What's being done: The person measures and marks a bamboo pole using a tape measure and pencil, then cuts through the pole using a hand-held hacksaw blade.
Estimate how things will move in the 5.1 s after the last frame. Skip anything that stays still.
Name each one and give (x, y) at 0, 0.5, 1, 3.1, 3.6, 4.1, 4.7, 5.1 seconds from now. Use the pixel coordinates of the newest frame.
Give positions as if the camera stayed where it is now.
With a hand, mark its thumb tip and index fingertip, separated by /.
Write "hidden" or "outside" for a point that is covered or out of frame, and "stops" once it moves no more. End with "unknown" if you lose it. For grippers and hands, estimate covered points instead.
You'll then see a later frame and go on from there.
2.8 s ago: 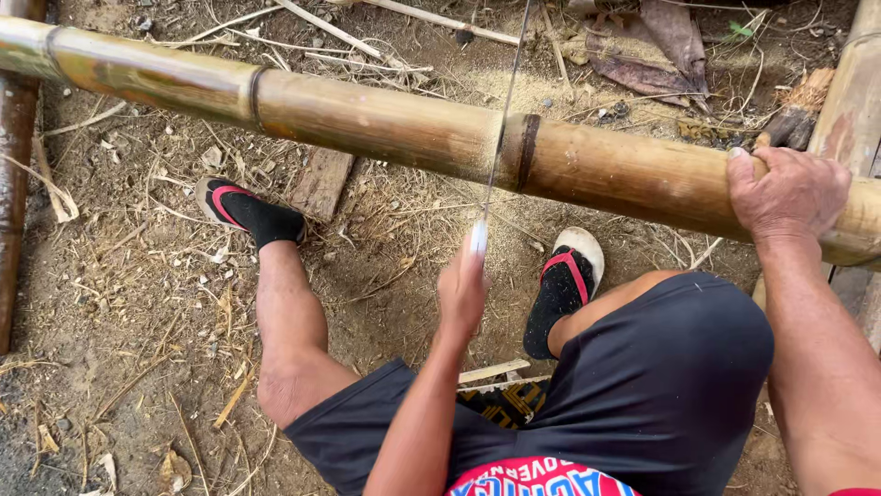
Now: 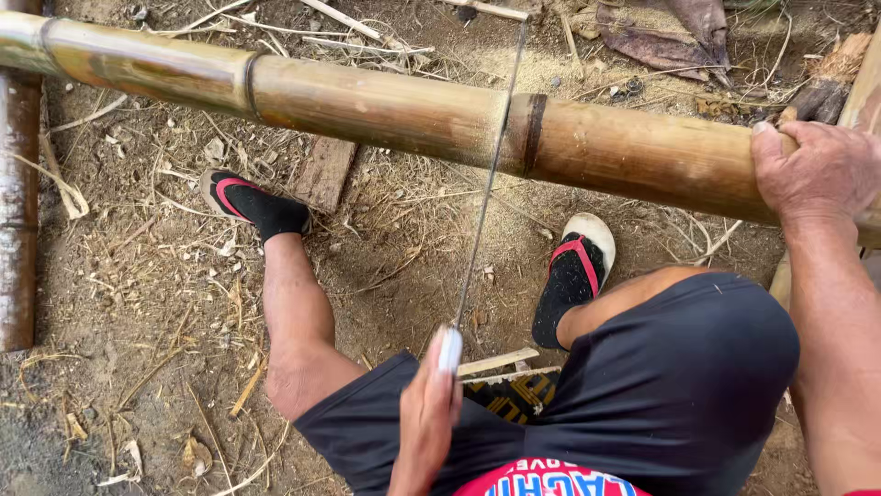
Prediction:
hand saw with white and black handle: (475, 248) (506, 99) (498, 148) (523, 96) (481, 219) (488, 218) (511, 75) (464, 259)
left hand: (440, 370)/(442, 337) (480, 186)/(481, 165) (472, 240)/(466, 211) (491, 182)/(496, 178) (450, 325)/(457, 307) (460, 332)/(463, 302) (487, 177)/(486, 168) (437, 377)/(437, 345)
right hand: (779, 151)/(791, 151) (770, 152)/(786, 151) (764, 150)/(777, 161) (766, 174)/(777, 180) (781, 161)/(786, 158) (789, 153)/(796, 152) (772, 161)/(781, 161) (768, 154)/(773, 155)

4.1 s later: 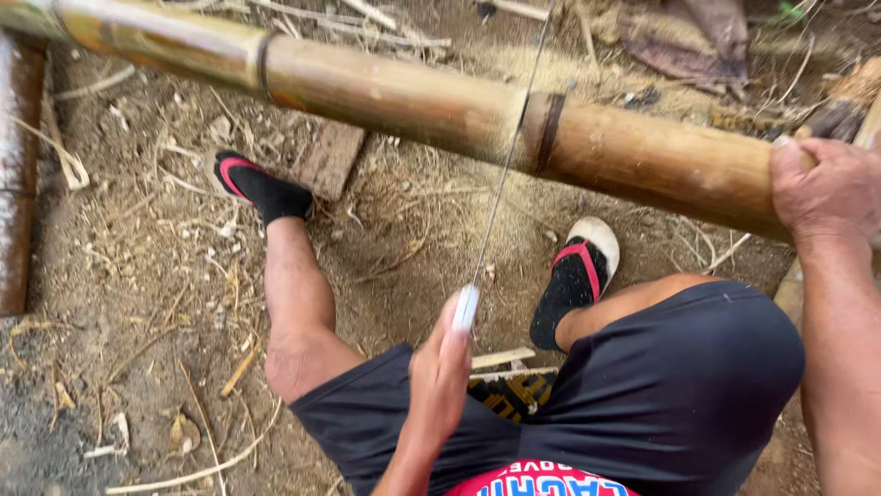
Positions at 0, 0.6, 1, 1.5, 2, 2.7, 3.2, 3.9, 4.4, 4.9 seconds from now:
hand saw with white and black handle: (493, 214) (524, 72) (467, 254) (491, 189) (498, 85) (515, 62) (525, 65) (530, 112) (531, 185) (533, 127)
left hand: (459, 325)/(464, 296) (494, 173)/(493, 164) (433, 369)/(435, 338) (459, 292)/(459, 266) (485, 163)/(477, 138) (504, 179)/(492, 142) (519, 167)/(518, 152) (524, 157)/(529, 143) (507, 273)/(505, 253) (513, 206)/(513, 204)
right hand: (794, 165)/(800, 165) (777, 172)/(786, 173) (773, 166)/(778, 166) (772, 162)/(780, 163) (749, 137)/(763, 139) (607, 350)/(592, 350) (625, 164)/(619, 142) unknown

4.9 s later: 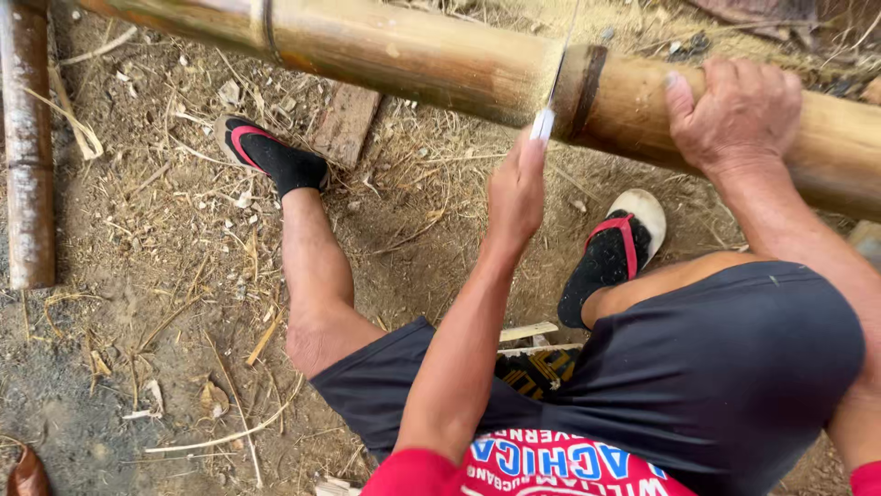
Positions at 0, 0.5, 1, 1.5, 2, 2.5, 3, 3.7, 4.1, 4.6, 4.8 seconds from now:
hand saw with white and black handle: (560, 62) (503, 246) (558, 42) (541, 81) (497, 236) (556, 25) (538, 97) (515, 198) (567, 30) (535, 120) (581, 22)
left hand: (528, 159)/(533, 156) (466, 348)/(472, 316) (515, 157)/(528, 144) (502, 200)/(506, 177) (450, 341)/(458, 314) (514, 144)/(527, 147) (508, 197)/(522, 199) (471, 304)/(476, 277) (523, 150)/(538, 151) (508, 234)/(515, 214) (532, 124)/(550, 128)
right hand: (683, 80)/(717, 85) (672, 68)/(715, 75) (682, 55)/(725, 63) (673, 49)/(716, 48) (682, 41)/(723, 54) (675, 57)/(714, 70) (668, 70)/(707, 77) (682, 55)/(726, 56) (686, 65)/(724, 73) (678, 59)/(720, 69) (685, 61)/(727, 70)

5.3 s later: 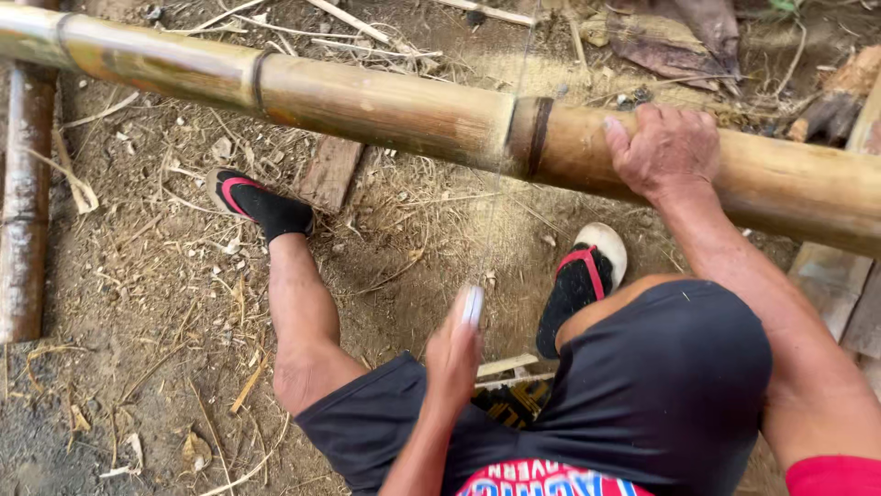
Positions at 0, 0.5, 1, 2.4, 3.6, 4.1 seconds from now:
hand saw with white and black handle: (489, 214) (490, 208) (536, 90) (499, 141) (476, 233) (515, 99)
left hand: (465, 310)/(465, 282) (457, 331)/(459, 302) (515, 180)/(513, 160) (477, 231)/(478, 203) (447, 346)/(449, 315) (490, 185)/(497, 174)
right hand: (609, 118)/(642, 120) (621, 100)/(659, 113) (640, 108)/(675, 100) (615, 110)/(653, 105) (613, 111)/(654, 120) (621, 106)/(659, 119)

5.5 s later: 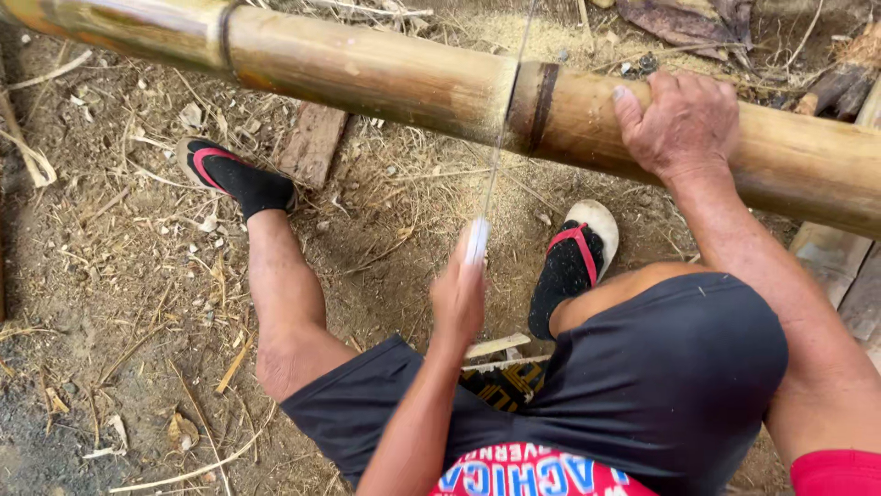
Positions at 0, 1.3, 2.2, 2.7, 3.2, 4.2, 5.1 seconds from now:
hand saw with white and black handle: (497, 154) (506, 90) (497, 125) (466, 250) (515, 58) (478, 216) (533, 40)
left hand: (468, 250)/(478, 245) (482, 182)/(487, 161) (468, 230)/(473, 214) (423, 363)/(433, 331) (474, 165)/(492, 175) (439, 332)/(446, 302) (490, 139)/(504, 164)
right hand: (623, 93)/(659, 103) (612, 98)/(649, 102) (615, 102)/(648, 105) (611, 108)/(649, 107) (613, 101)/(650, 102) (624, 102)/(654, 114) (614, 112)/(647, 117)

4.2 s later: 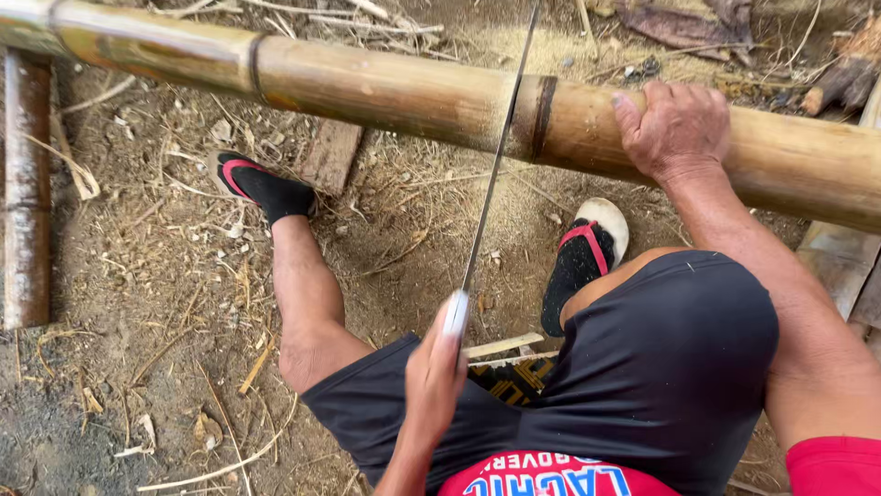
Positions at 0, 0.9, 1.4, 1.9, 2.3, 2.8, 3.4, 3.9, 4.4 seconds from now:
hand saw with white and black handle: (483, 218) (527, 49) (487, 213) (491, 212) (513, 103) (467, 292) (497, 120) (499, 121) (477, 249)
left hand: (449, 330)/(456, 302) (490, 144)/(507, 168) (461, 333)/(464, 299) (457, 337)/(459, 306) (487, 209)/(491, 187) (434, 401)/(439, 369) (472, 210)/(476, 200) (487, 214)/(487, 198) (441, 371)/(448, 337)
right hand: (620, 102)/(652, 113) (612, 112)/(646, 116) (612, 110)/(648, 112) (622, 106)/(654, 116) (618, 109)/(651, 119) (617, 104)/(648, 116) (612, 98)/(642, 97) (609, 104)/(640, 117) (620, 99)/(655, 111)

